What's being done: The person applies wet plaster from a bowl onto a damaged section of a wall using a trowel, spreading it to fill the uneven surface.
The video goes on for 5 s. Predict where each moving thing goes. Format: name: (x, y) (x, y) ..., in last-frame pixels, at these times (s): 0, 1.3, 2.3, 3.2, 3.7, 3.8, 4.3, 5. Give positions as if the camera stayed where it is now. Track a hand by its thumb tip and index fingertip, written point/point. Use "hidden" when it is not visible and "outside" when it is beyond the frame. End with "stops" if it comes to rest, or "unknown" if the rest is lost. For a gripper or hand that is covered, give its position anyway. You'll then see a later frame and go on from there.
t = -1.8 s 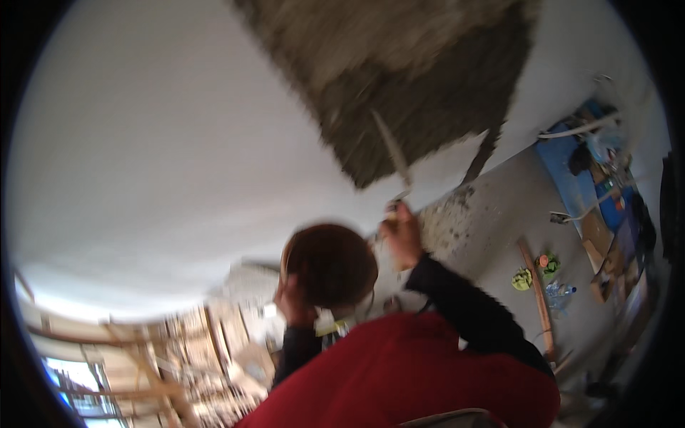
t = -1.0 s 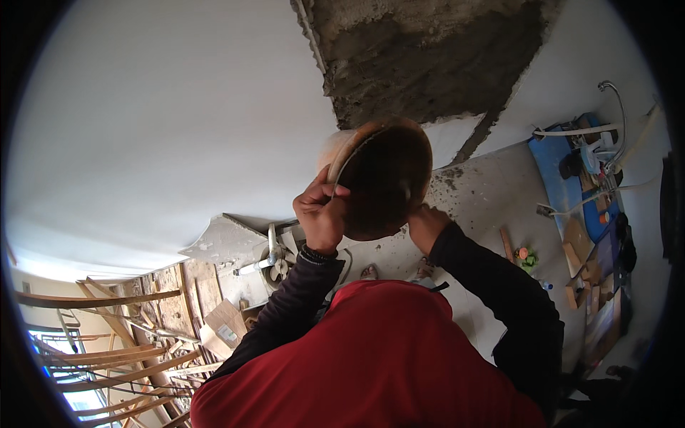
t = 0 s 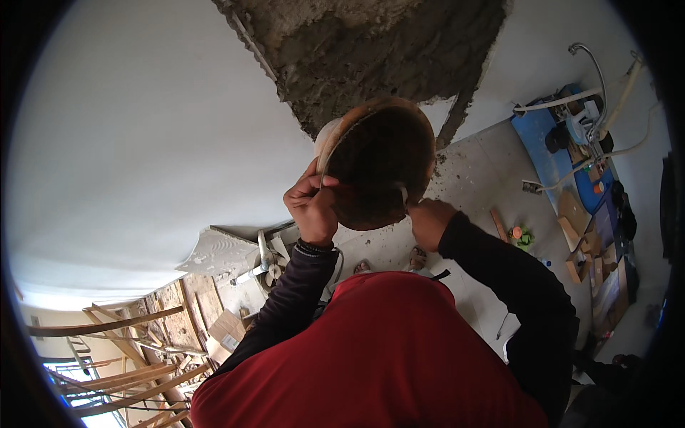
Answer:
pointed metal trowel with wooden handle: (401, 193) (428, 199) (427, 68) (424, 220) (507, 288) (499, 319) outside (291, 403)
tan bucket, nearly empty: (376, 163) (397, 166) (264, 275) (378, 225) (449, 277) (447, 296) (373, 386) (317, 353)
left hand: (329, 193)/(339, 181) (354, 192)/(371, 181) (243, 288)/(246, 289) (367, 243)/(369, 239) (436, 266)/(448, 267) (427, 263)/(431, 262) (407, 234)/(407, 234) (458, 324)/(458, 320)
right hand: (416, 216)/(411, 201) (435, 202)/(426, 212) (384, 56)/(396, 58) (398, 263)/(405, 256) (471, 300)/(473, 300) (469, 319)/(469, 320) (385, 407)/(384, 407) (311, 394)/(305, 389)

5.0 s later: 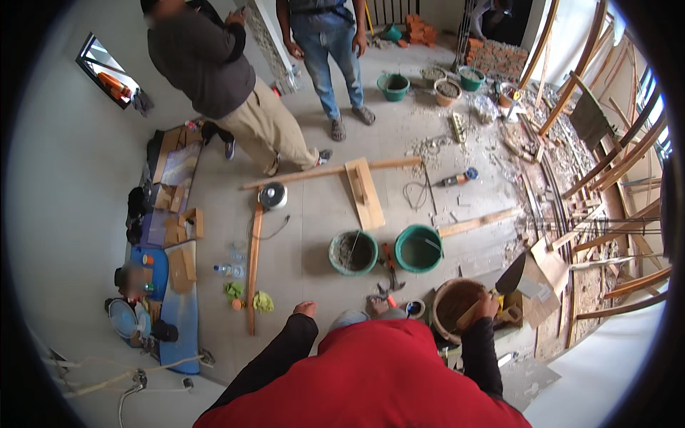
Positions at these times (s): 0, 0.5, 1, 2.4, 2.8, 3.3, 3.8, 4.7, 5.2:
pointed metal trowel with wooden handle: (506, 284) (513, 255) (498, 191) (415, 61) (473, 107) (469, 120) (413, 109) (382, 114) (344, 180)
tan bucket, nearly empty: (462, 309) (465, 271) (472, 239) (394, 82) (401, 81) stops
orange-tan bucket full of plaster: (446, 91) (446, 91) (446, 91) (446, 91) (446, 91) (446, 91) (449, 93) (465, 92) (470, 115)
left hand: (316, 303)/(316, 302) (347, 262)/(346, 259) (369, 215)/(366, 217) (396, 99)/(396, 106) (412, 70)/(411, 75) (452, 83)/(454, 80) (448, 84)/(447, 86) (475, 83)/(474, 87) (482, 104)/(480, 109)
right hand: (482, 294)/(486, 296) (488, 272)/(490, 271) (484, 203)/(484, 204) (412, 65)/(410, 65) (467, 109)/(465, 111) (455, 111)/(455, 113) (404, 94)/(403, 96) (387, 107)/(384, 110) (354, 167)/(352, 168)

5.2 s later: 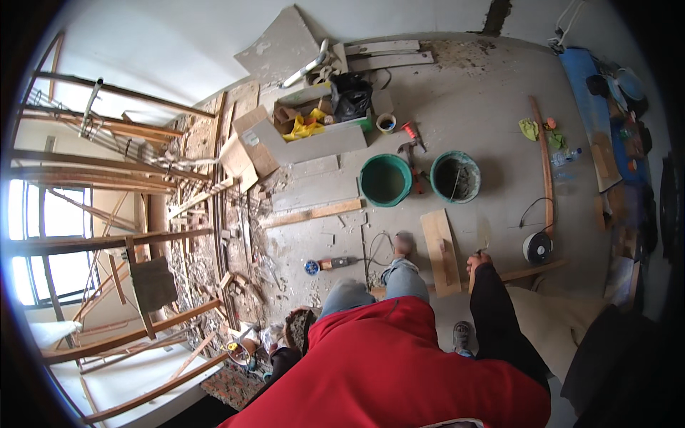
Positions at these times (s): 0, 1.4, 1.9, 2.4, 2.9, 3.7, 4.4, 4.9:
pointed metal trowel with wooden handle: (481, 241) (547, 116) (524, 90) (480, 64) (447, 72) hidden hidden hidden
orange-tan bucket full of plaster: (303, 328) (422, 73) (440, 73) (441, 75) (441, 75) hidden hidden hidden
left hand: (281, 334)/(287, 330) (419, 62)/(416, 71) (446, 68)/(444, 72) (432, 72)/(426, 76) (483, 119)/(482, 140) (431, 158)/(432, 163) (393, 182)/(396, 184) (430, 173)/(437, 176)
right hand: (469, 259)/(470, 259) (536, 129)/(538, 130) (527, 101)/(527, 101) (495, 72)/(490, 69) (457, 77)/(455, 77) (410, 41)/(409, 44) (294, 109)/(296, 112) (294, 117)/(298, 116)

